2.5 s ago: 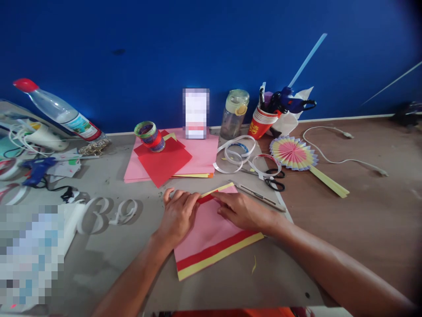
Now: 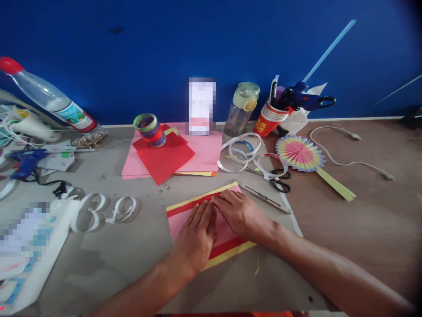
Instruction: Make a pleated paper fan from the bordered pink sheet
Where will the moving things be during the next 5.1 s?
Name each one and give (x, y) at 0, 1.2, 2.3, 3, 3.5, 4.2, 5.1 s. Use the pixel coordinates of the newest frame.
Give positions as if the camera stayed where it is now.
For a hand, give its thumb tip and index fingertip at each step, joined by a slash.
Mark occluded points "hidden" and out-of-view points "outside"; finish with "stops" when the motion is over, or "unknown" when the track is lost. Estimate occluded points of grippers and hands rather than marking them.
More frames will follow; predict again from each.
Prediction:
pink sheet with red and yellow borders: (215, 227) (216, 228) (216, 229) (216, 228) (215, 227) (216, 232) (228, 241)
left hand: (214, 229)/(218, 211) (216, 233)/(218, 215) (215, 234)/(217, 215) (218, 235)/(216, 214) (218, 235)/(212, 215) (200, 211)/(202, 213) (219, 211)/(225, 212)
right hand: (219, 208)/(215, 207) (220, 209)/(213, 205) (221, 210)/(216, 207) (232, 209)/(222, 204) (238, 208)/(225, 199) (240, 207)/(226, 203) (256, 198)/(243, 194)

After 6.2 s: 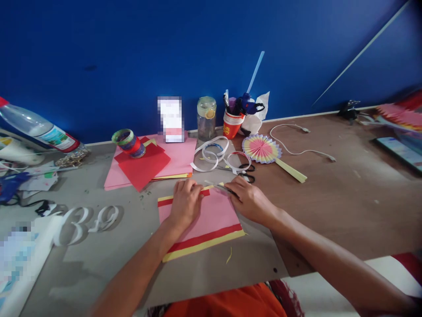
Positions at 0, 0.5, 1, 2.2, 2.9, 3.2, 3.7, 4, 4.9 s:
silver craft knife: (223, 188) (221, 189) (221, 189) (222, 193) (223, 194) (223, 195) (223, 196) (223, 196) (222, 201)
right hand: (232, 193)/(224, 189) (229, 193)/(222, 191) (228, 193)/(221, 190) (233, 195)/(222, 191) (234, 196)/(224, 195) (234, 195)/(224, 195) (233, 196)/(224, 195) (234, 197)/(224, 195) (235, 201)/(226, 200)

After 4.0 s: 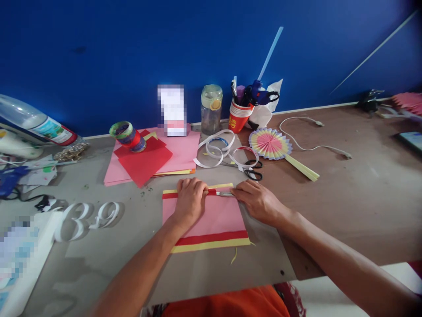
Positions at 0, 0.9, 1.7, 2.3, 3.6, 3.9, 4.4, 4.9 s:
silver craft knife: (228, 194) (226, 199) (228, 197) (224, 200) (217, 201) stops
left hand: (204, 190)/(206, 193) (204, 190)/(206, 194) (203, 190)/(205, 193) (204, 190)/(205, 192) (198, 209)/(210, 189) (199, 215)/(212, 192) (197, 211)/(212, 194) (196, 202)/(208, 190)
right hand: (239, 195)/(228, 193) (240, 200)/(231, 198) (238, 200)/(229, 195) (230, 201)/(223, 197) (229, 203)/(220, 199) (230, 205)/(221, 202) (229, 204)/(221, 203) (231, 205)/(223, 207)

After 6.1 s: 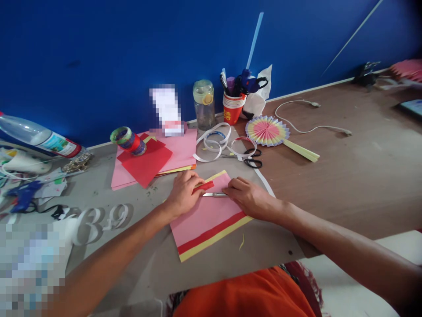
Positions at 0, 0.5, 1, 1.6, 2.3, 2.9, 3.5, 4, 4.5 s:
silver craft knife: (218, 195) (218, 194) (220, 190) (211, 193) (210, 194) (209, 196) (216, 194) stops
left hand: (201, 188)/(204, 184) (202, 185)/(202, 188) (204, 183)/(201, 188) (202, 185)/(201, 189) (193, 198)/(203, 189) (191, 219)/(202, 189) (192, 219)/(198, 182) (197, 189)/(197, 187) (203, 186)/(204, 188)
right hand: (234, 194)/(225, 196) (233, 195)/(224, 195) (233, 193)/(224, 191) (224, 194)/(216, 193) (223, 196)/(214, 194) (223, 198)/(213, 197) (230, 195)/(221, 193) stops

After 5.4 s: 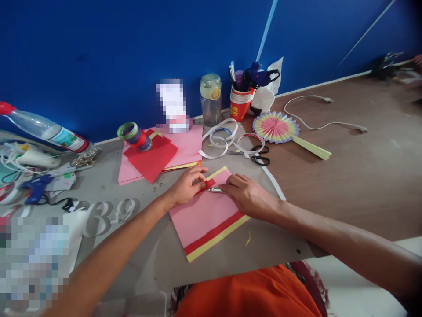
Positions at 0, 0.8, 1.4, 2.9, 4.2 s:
silver craft knife: (218, 190) (211, 193) (208, 194) (202, 209) (243, 164)
left hand: (206, 183)/(205, 185) (194, 189)/(198, 179) (199, 188)/(198, 176) (198, 185)/(198, 176) (205, 192)/(206, 192)
right hand: (229, 191)/(219, 189) (224, 193)/(216, 194) (223, 193)/(215, 194) (217, 204)/(210, 206) (243, 185)/(234, 171)

